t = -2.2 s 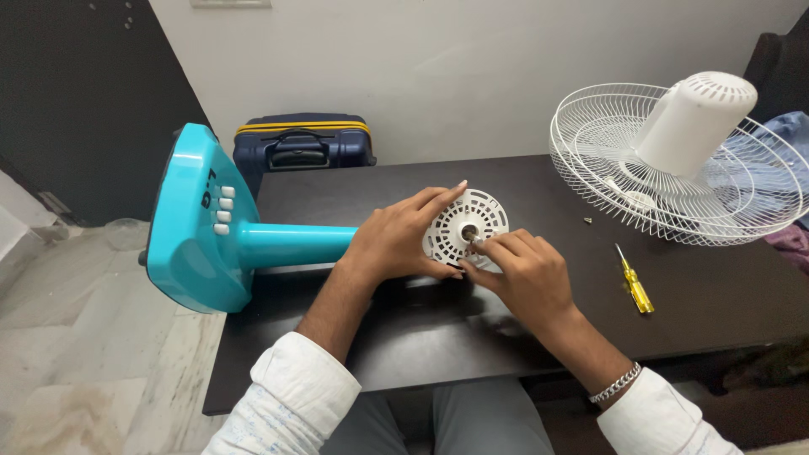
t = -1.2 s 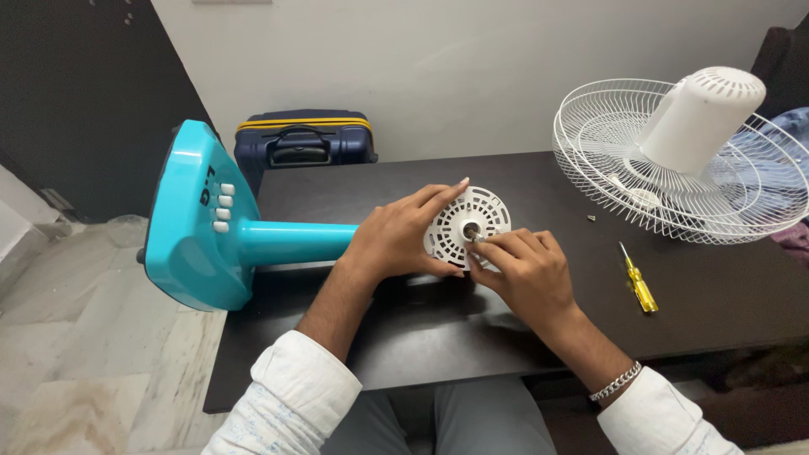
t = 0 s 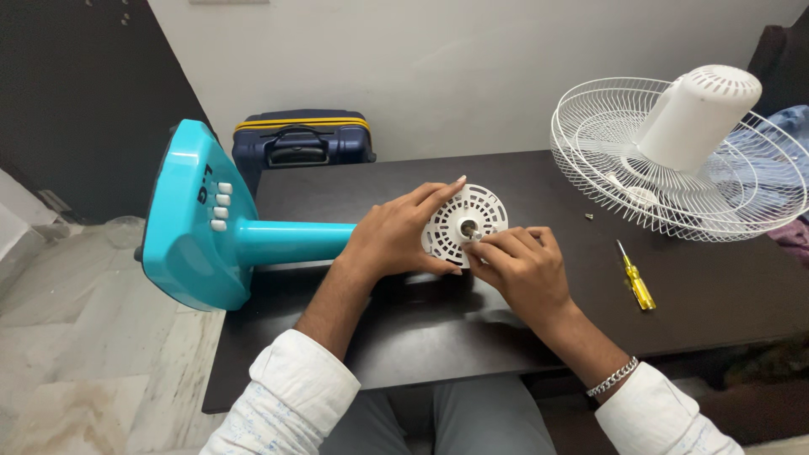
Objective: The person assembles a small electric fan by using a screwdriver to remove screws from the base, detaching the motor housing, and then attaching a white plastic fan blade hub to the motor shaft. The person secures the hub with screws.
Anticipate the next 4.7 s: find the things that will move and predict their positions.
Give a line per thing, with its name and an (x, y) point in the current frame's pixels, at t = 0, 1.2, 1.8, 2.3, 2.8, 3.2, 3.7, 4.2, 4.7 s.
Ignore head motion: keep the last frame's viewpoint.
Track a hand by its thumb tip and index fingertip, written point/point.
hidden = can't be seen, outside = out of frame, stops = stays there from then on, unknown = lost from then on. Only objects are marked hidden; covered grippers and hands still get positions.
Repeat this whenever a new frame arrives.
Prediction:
right hand: (467, 257)/(473, 246) (457, 240)/(461, 201) (463, 239)/(465, 212) (465, 240)/(468, 216) (461, 238)/(468, 201) (464, 238)/(467, 212) (459, 237)/(465, 198) (463, 248)/(478, 181) (586, 208)/(582, 195)

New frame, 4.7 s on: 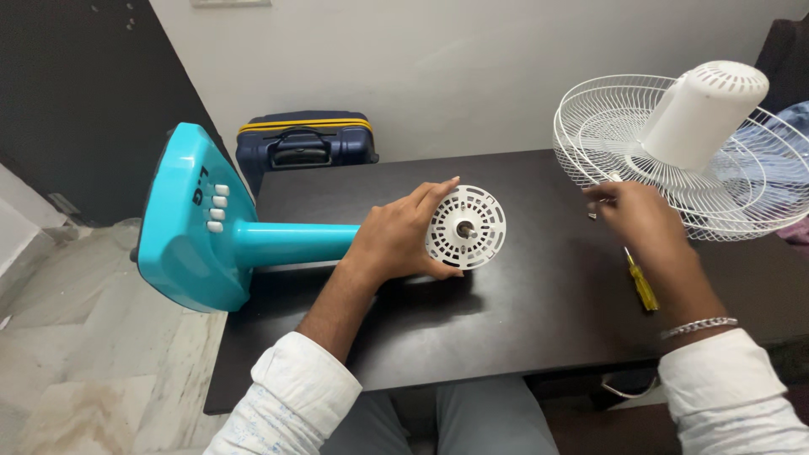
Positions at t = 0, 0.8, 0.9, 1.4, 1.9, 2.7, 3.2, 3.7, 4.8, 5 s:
small metal screw: (592, 216) (592, 216) (592, 216) (592, 216) (561, 223) (517, 233) (484, 238) (478, 240) (485, 234) (489, 233)
right hand: (589, 209)/(586, 196) (543, 232)/(529, 230) (531, 239)/(521, 235) (539, 245)/(538, 233) (506, 257)/(503, 244) (524, 231)/(524, 219) (495, 241)/(499, 229) (490, 245)/(488, 235) (494, 243)/(494, 232) (493, 241)/(496, 229)

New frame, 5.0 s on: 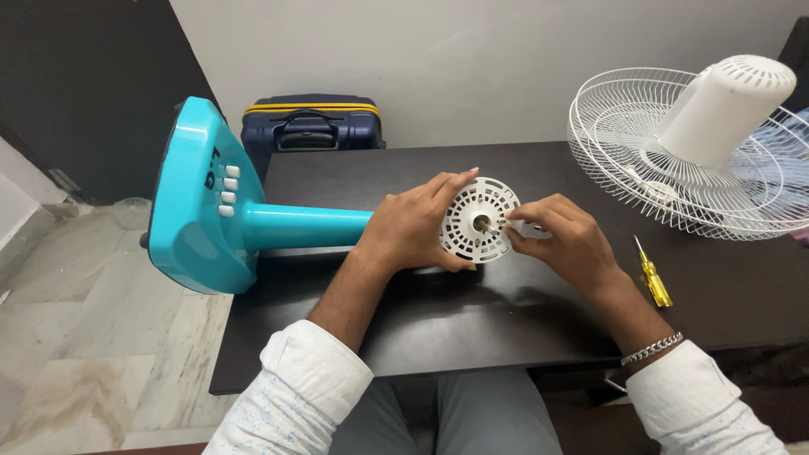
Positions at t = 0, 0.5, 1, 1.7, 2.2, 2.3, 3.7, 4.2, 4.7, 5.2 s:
small metal screw: (504, 222) (499, 224) (500, 223) (498, 224) (496, 222) (497, 222) (539, 226) (536, 228) (534, 230) (529, 197)
right hand: (506, 232)/(511, 219) (501, 229)/(508, 221) (500, 228)/(509, 220) (503, 233)/(505, 219) (502, 232)/(504, 219) (502, 231)/(505, 219) (555, 216)/(552, 207) (543, 232)/(544, 224) (536, 238)/(539, 230) (534, 208)/(534, 187)

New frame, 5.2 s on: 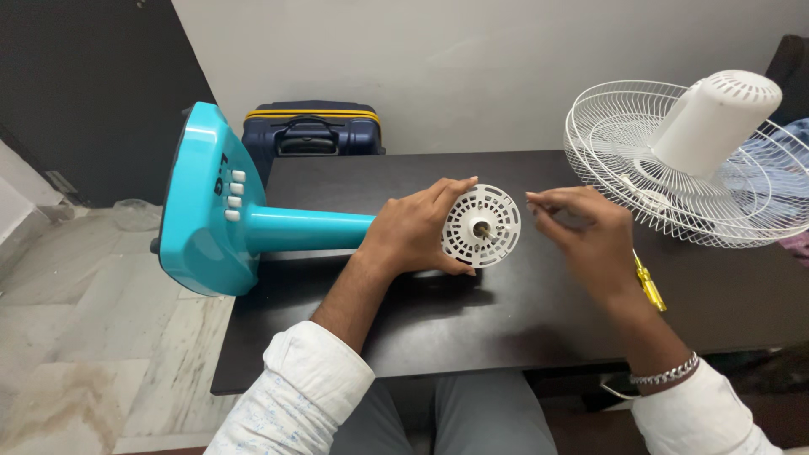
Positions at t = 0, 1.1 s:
right hand: (534, 215)/(534, 194) (459, 244)/(465, 236)

